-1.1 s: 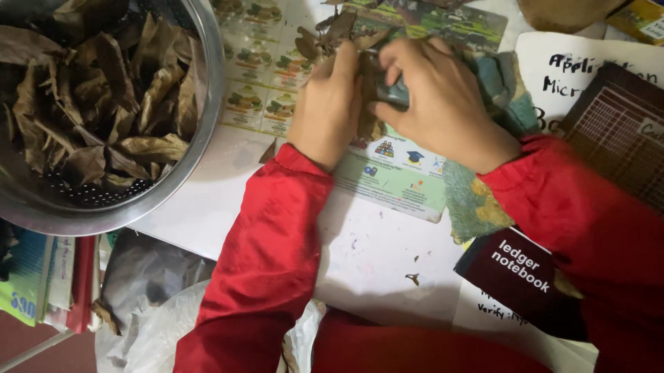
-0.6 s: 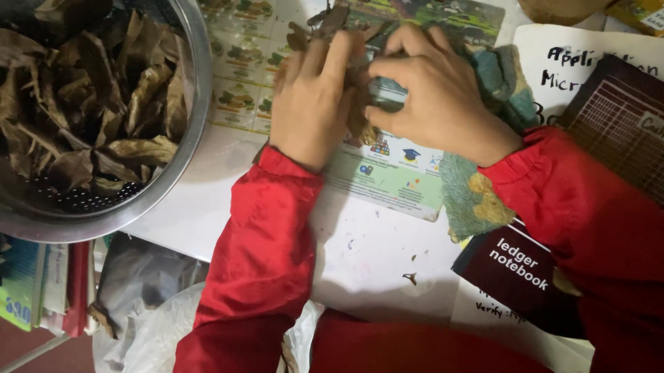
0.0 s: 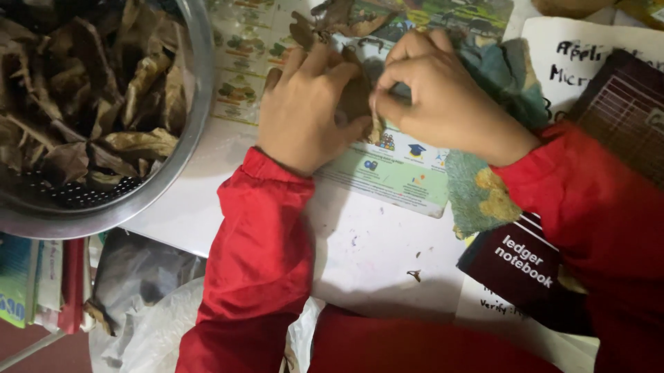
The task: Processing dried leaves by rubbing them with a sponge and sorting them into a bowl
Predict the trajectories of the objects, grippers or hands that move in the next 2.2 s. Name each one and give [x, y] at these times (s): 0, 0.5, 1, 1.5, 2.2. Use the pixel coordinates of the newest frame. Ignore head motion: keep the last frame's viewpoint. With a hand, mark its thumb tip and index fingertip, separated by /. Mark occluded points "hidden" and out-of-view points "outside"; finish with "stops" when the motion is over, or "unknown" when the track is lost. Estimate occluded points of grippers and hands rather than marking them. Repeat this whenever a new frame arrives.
left hand: [366, 120]/[354, 85] [370, 126]/[357, 76] [369, 129]/[357, 76] [364, 130]/[353, 72] [366, 135]/[360, 63]
right hand: [374, 108]/[382, 103] [374, 114]/[410, 124] [382, 122]/[377, 101] [372, 103]/[374, 70] [370, 99]/[372, 81]

